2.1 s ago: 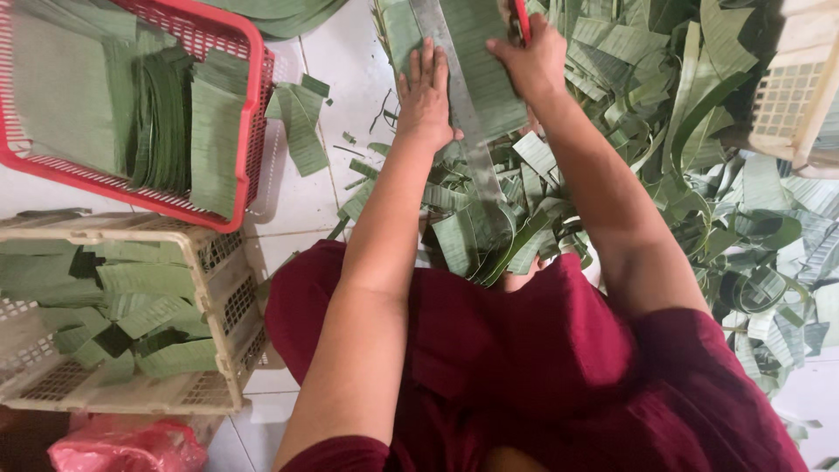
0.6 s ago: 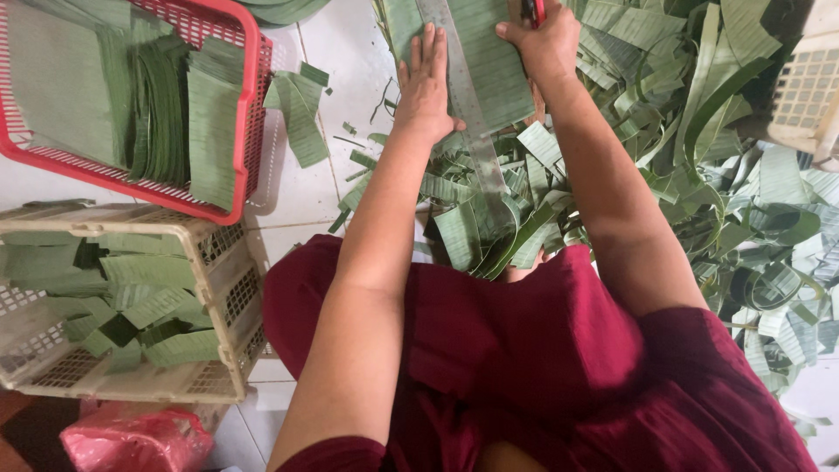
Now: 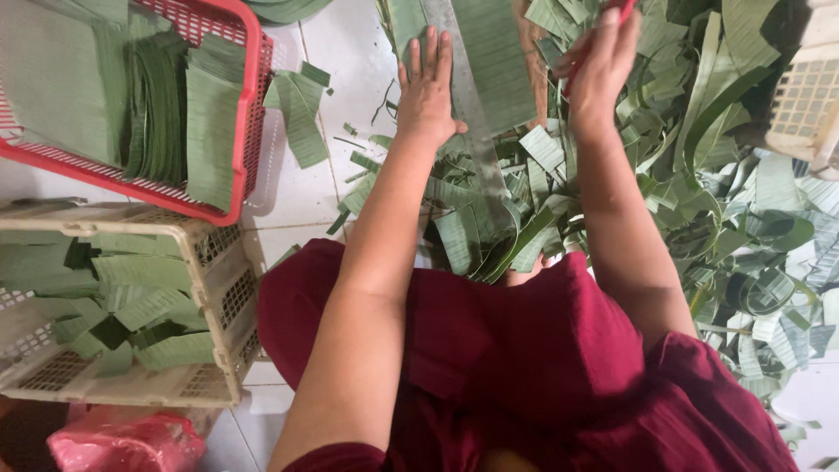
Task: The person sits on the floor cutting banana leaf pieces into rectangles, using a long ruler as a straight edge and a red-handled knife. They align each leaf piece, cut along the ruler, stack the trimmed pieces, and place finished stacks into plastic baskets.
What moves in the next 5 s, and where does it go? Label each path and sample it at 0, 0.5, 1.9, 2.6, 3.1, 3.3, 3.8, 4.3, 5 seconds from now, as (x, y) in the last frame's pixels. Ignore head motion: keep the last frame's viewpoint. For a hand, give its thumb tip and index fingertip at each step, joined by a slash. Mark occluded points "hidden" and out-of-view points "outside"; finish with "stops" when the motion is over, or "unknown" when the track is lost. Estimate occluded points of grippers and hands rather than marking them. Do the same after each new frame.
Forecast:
red-handled knife: (621, 8) (462, 21) (656, 29) (518, 147) (530, 100) (477, 33) (461, 24) (470, 47) (516, 191)
right hand: outside (454, 41)/(472, 31) (643, 24)/(639, 20) (496, 174)/(520, 159) (515, 125)/(527, 110) (476, 59)/(491, 39) (444, 35)/(449, 42) (461, 65)/(481, 49) (516, 215)/(520, 207)

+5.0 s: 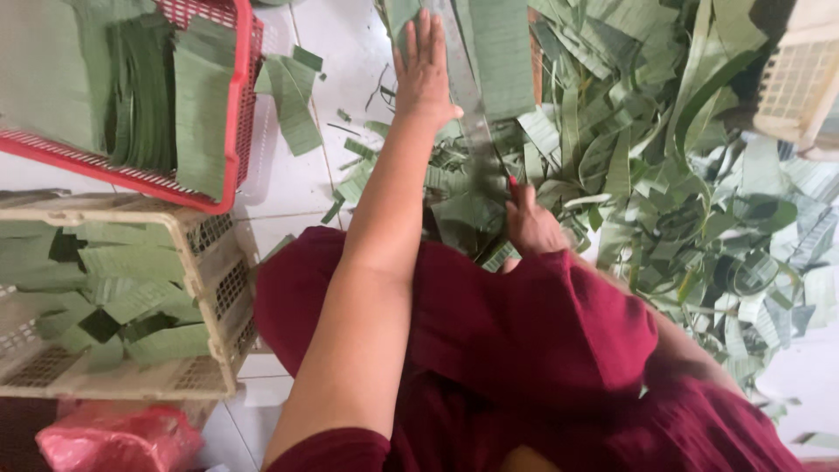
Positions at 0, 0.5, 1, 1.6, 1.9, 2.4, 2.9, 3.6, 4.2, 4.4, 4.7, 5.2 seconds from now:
red-handled knife: (510, 178) outside (461, 18) (508, 165) (476, 51) (461, 6) (462, 25) (587, 126) (641, 57) stops
long metal ruler: (467, 92) (457, 89) (457, 92) (463, 91) (461, 87) (459, 87) (461, 91) (466, 93) (458, 70) (459, 69) (454, 71) (460, 74)
stack of rectangular banana leaf pieces: (502, 52) (502, 52) (502, 52) (502, 52) (502, 52) (502, 52) (502, 52) (502, 52) (486, 16) (487, 19) (482, 34) (496, 36)
right hand: (509, 202)/(513, 194) (444, 21)/(465, 4) (455, 43)/(476, 25) (506, 191)/(510, 191) (475, 83)/(493, 70) (452, 32)/(470, 21) (458, 50)/(478, 38) (580, 155)/(593, 146) (469, 21)/outside (468, 25)/outside (470, 27)/outside (494, 30)/outside

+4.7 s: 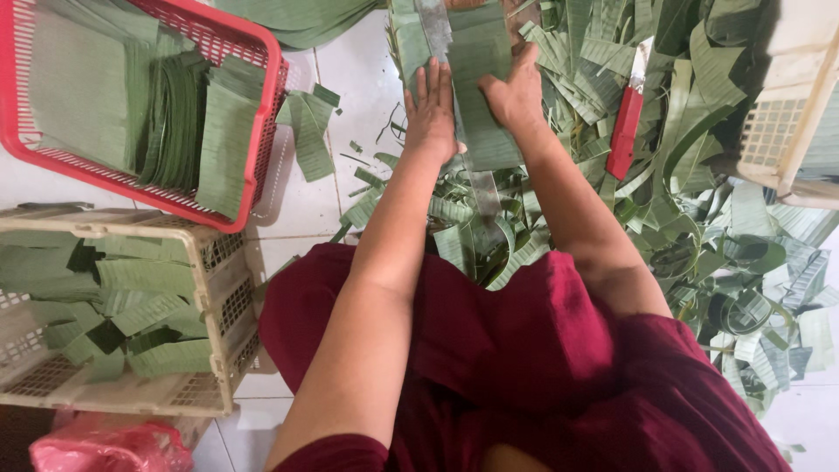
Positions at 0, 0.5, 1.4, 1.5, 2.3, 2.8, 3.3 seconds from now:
long metal ruler: (460, 113) (465, 116) (475, 111) (501, 102) stops
stack of rectangular banana leaf pieces: (484, 87) (492, 87) (592, 92) (603, 97) (535, 107) (546, 99) (542, 89)
left hand: (461, 148)/(441, 63) (462, 149)/(440, 63) (494, 104)/(464, 61) (523, 74)/(515, 59) (488, 52)/(552, 42) (487, 58)/(523, 61) (474, 62)/(499, 61)
right hand: (476, 73)/(516, 38) (498, 77)/(520, 40) (574, 87)/(589, 45) (579, 87)/(590, 47) (578, 100)/(590, 75) (564, 101)/(573, 56) (518, 113)/(556, 68)

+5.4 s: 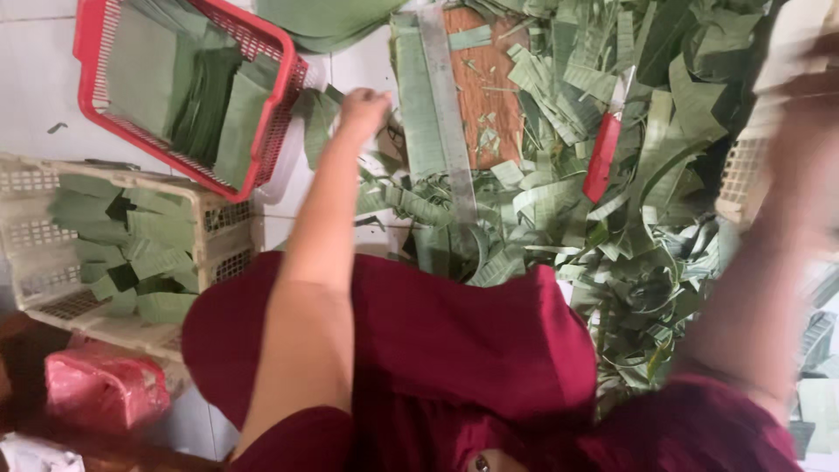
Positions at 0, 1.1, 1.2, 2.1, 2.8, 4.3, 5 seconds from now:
red-handled knife: (610, 131) (626, 138) (626, 138) (484, 83) (474, 112) (645, 129) (645, 129)
stack of uneven banana leaf pieces: (419, 100) (432, 99) (432, 101) (430, 95) (430, 96) (445, 113) (450, 106)
left hand: (393, 88)/(379, 93) (443, 113)/(419, 103) (443, 113)/(419, 103) (439, 116)/(416, 107) (439, 115)/(416, 105) (425, 116)/(435, 105) (432, 89)/(413, 48)

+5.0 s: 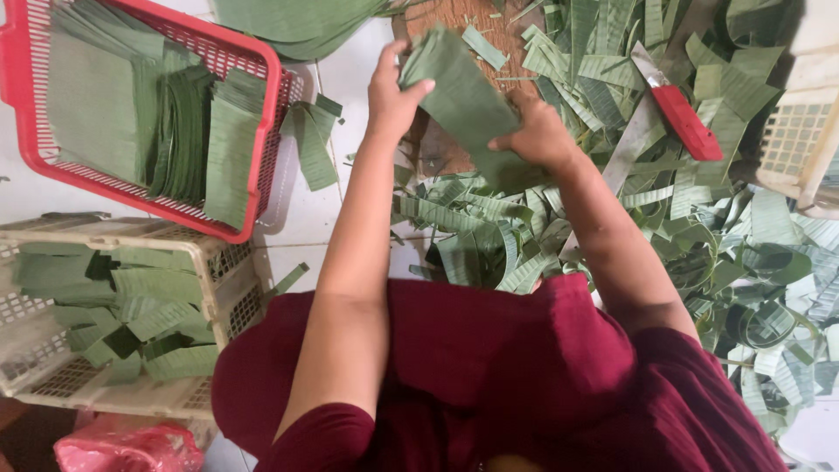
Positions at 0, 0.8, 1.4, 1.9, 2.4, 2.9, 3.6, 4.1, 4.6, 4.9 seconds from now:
red-handled knife: (674, 102) (674, 102) (674, 102) (674, 102) (674, 102) (674, 102) (691, 93) (709, 95) (709, 95) (712, 88)
long metal ruler: (634, 134) (634, 134) (634, 134) (634, 134) (634, 134) (634, 134) (657, 138) (480, 124) stops
stack of uneven banana leaf pieces: (472, 108) (460, 100) (462, 103) (449, 101) (466, 97) (461, 92) (465, 93) (450, 93) (461, 97) (461, 97)
small banana leaf scrap: hidden (397, 68) (311, 80) stops
left hand: (433, 83)/(407, 40) (402, 69)/(390, 56) (439, 101)/(387, 28) (436, 105)/(429, 70) (429, 71)/(403, 18) (452, 98)/(450, 78) (459, 127)/(446, 80) (462, 127)/(434, 72) (464, 136)/(442, 67) (469, 139)/(442, 68)
right hand: (492, 143)/(503, 99) (471, 142)/(477, 102) (482, 139)/(492, 93) (508, 129)/(497, 91) (503, 147)/(511, 121) (487, 147)/(494, 126) (647, 154)/(665, 149) (500, 154)/(505, 151) (510, 154)/(523, 159) (692, 133)/(725, 110)

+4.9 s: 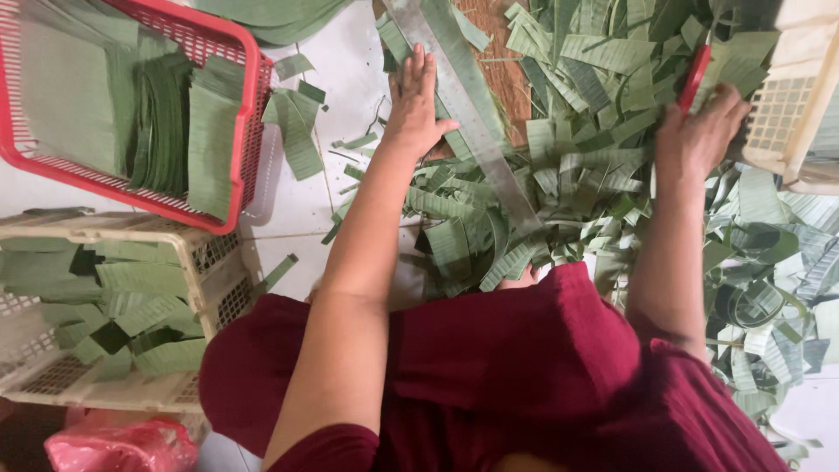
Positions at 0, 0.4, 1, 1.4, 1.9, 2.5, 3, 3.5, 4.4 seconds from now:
red-handled knife: (699, 66) (638, 47) (444, 34) (461, 65) (534, 173) (440, 25) (521, 165) (459, 34) (526, 129)
right hand: (679, 113)/(711, 89) (605, 85)/(625, 68) (448, 64)/(467, 47) (465, 97)/(482, 79) (534, 193)/(550, 182) (439, 53)/(458, 33) (523, 191)/(536, 178) (459, 69)/(464, 65) (526, 161)/(543, 141)

